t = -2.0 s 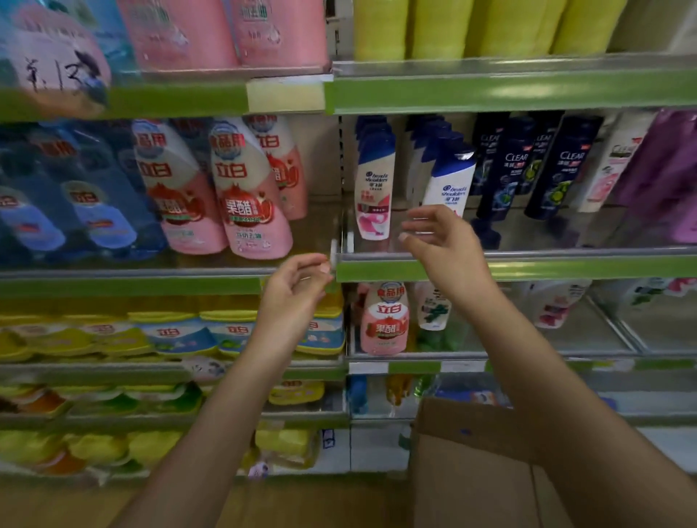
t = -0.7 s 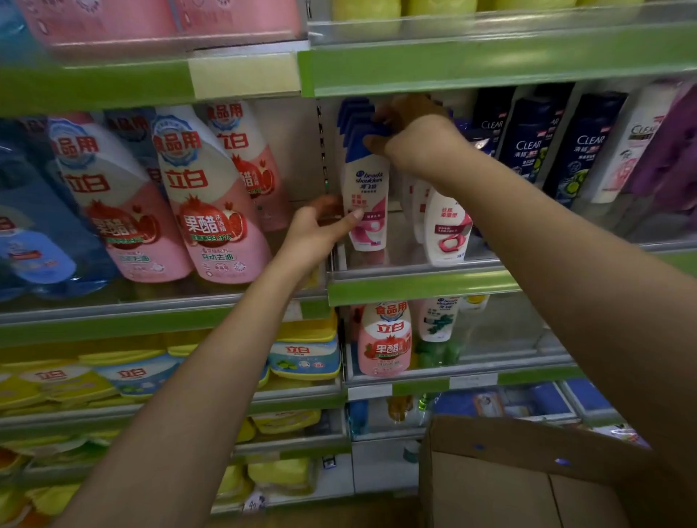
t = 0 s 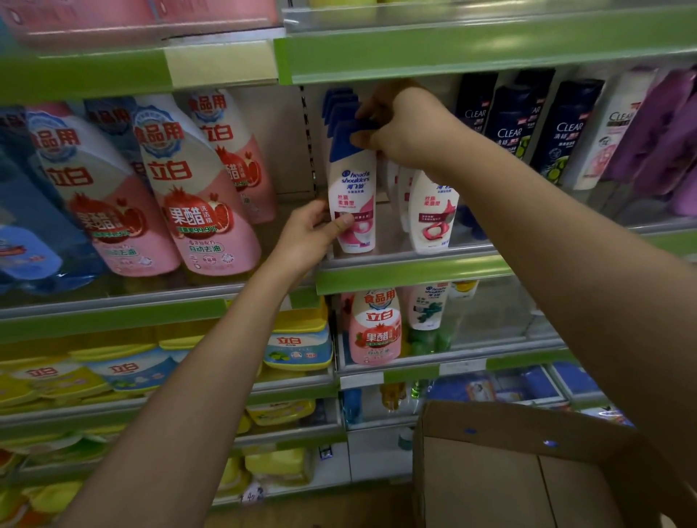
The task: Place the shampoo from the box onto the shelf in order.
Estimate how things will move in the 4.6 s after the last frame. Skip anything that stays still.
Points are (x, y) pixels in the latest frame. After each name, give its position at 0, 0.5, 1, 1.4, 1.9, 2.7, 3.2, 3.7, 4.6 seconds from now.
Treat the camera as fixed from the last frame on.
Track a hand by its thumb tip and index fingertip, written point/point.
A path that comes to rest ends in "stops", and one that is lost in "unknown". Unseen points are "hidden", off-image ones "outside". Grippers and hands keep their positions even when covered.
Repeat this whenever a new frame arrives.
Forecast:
white Head & Shoulders bottle with red fruit label: (433, 205) (433, 205) (433, 205) (444, 182) (439, 184) stops
navy Clear bottle with blue graphic: (507, 131) (507, 131) (507, 131) (507, 131) (507, 131) (507, 131) (507, 131) (512, 140) (531, 161)
left hand: (351, 217)/(349, 207) (352, 223)/(350, 210) (382, 229)/(372, 215) (433, 220)/(412, 193) (431, 211)/(420, 196) (511, 233)/(501, 218) (518, 182)/(490, 165) (498, 171)/(477, 156) (509, 196)/(496, 185)
right hand: (349, 137)/(356, 119) (350, 136)/(360, 116) (474, 114)/(476, 110) (456, 138)/(458, 116) (455, 138)/(459, 117) (544, 166)/(540, 165) (552, 125)/(550, 124) (516, 113)/(516, 104) (542, 133)/(534, 128)

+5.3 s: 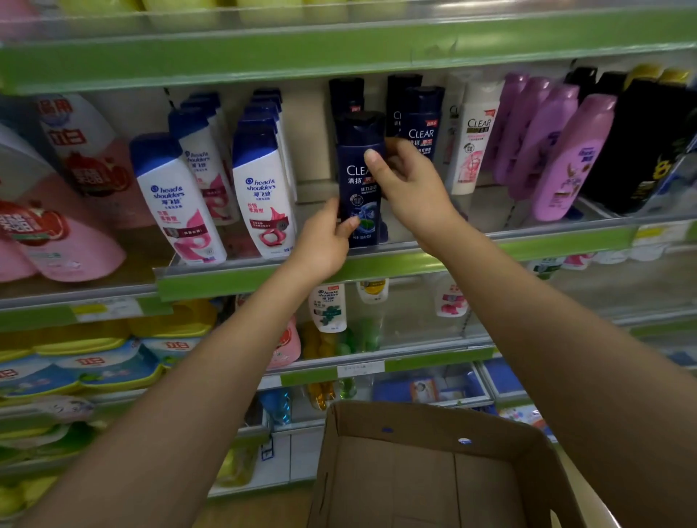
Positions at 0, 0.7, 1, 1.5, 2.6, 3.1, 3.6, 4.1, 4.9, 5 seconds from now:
navy Clear bottle with lime graphic: (421, 131) (421, 131) (421, 131) (417, 145) (432, 161) (438, 172) stops
left hand: (358, 216)/(353, 202) (427, 249)/(416, 221) (443, 206)/(422, 181) (404, 188)/(383, 162) (423, 194)/(414, 177) (428, 207)/(419, 190) (431, 208)/(422, 190) (499, 231)/(489, 209) (461, 172)/(441, 162) (462, 172)/(445, 159)
right hand: (366, 152)/(367, 153) (468, 153)/(461, 157) (470, 138)/(465, 139) (435, 115)/(430, 114) (448, 139)/(441, 134) (458, 148)/(447, 149) (459, 150)/(448, 144) (500, 141)/(493, 143) (482, 117)/(487, 113) (482, 113)/(483, 110)

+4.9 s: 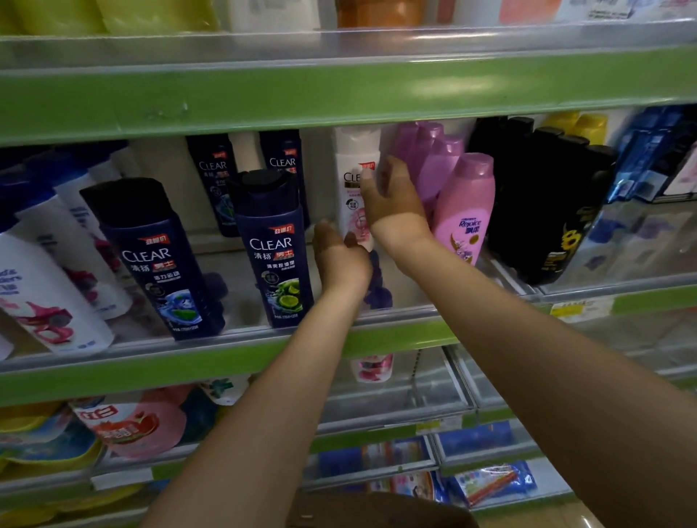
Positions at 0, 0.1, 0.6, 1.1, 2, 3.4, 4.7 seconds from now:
white Clear bottle with pink flower: (357, 187) (357, 187) (358, 188) (361, 204) (372, 241) (367, 245) (367, 245)
pink Rejoice bottle: (465, 211) (465, 211) (465, 211) (465, 211) (465, 211) (452, 227) (468, 238)
left hand: (347, 232)/(330, 218) (349, 231)/(335, 214) (352, 237)/(350, 222) (353, 263)/(345, 228) (361, 292)/(357, 267) (455, 255)/(441, 235) (470, 287)/(431, 250)
right hand: (360, 170)/(376, 163) (362, 165)/(371, 159) (366, 166)/(374, 153) (373, 174)/(380, 161) (385, 206)/(396, 192) (477, 187)/(471, 172) (514, 205)/(505, 178)

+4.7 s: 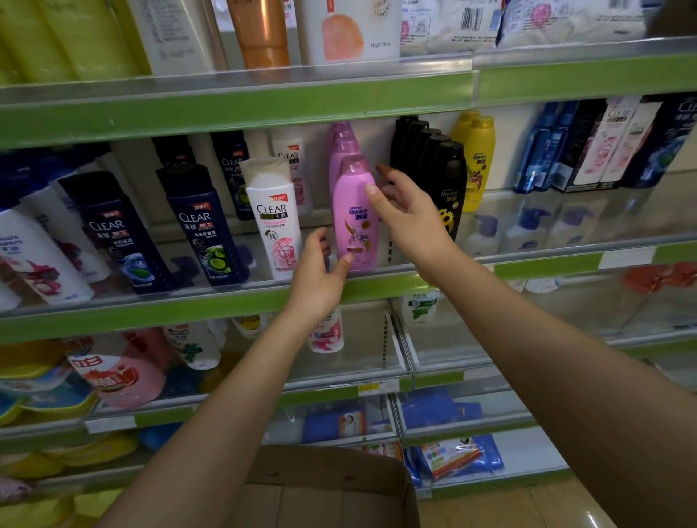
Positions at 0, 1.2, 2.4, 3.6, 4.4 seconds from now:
left hand: (353, 251)/(330, 225) (435, 229)/(417, 216) (419, 234)/(417, 235) (505, 200)/(490, 194) (464, 183)/(453, 185)
right hand: (365, 186)/(373, 167) (494, 166)/(482, 173) (466, 171)/(462, 175) (515, 146)/(514, 151) (484, 141)/(482, 140)

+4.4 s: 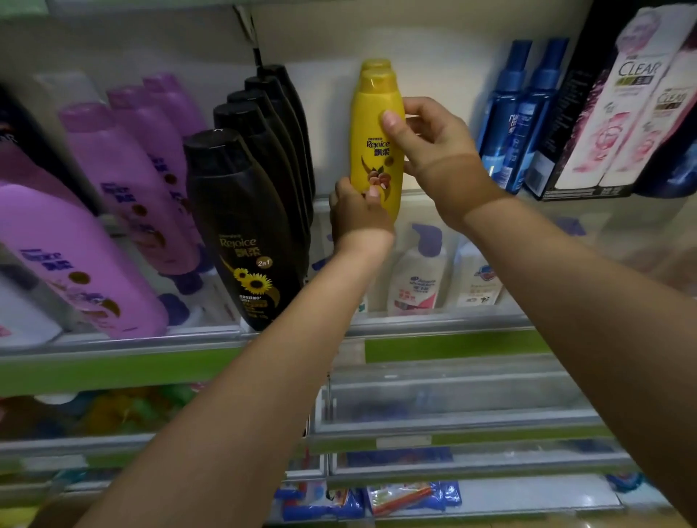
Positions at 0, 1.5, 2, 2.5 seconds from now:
yellow Rejoice bottle: (377, 147) (401, 230) stops
left hand: (368, 183)/(359, 183) (391, 271)/(372, 256) (392, 274)/(377, 258) (385, 283)/(378, 261)
right hand: (383, 115)/(384, 114) (416, 190)/(412, 175) (417, 196)/(410, 181) (423, 202)/(417, 177)

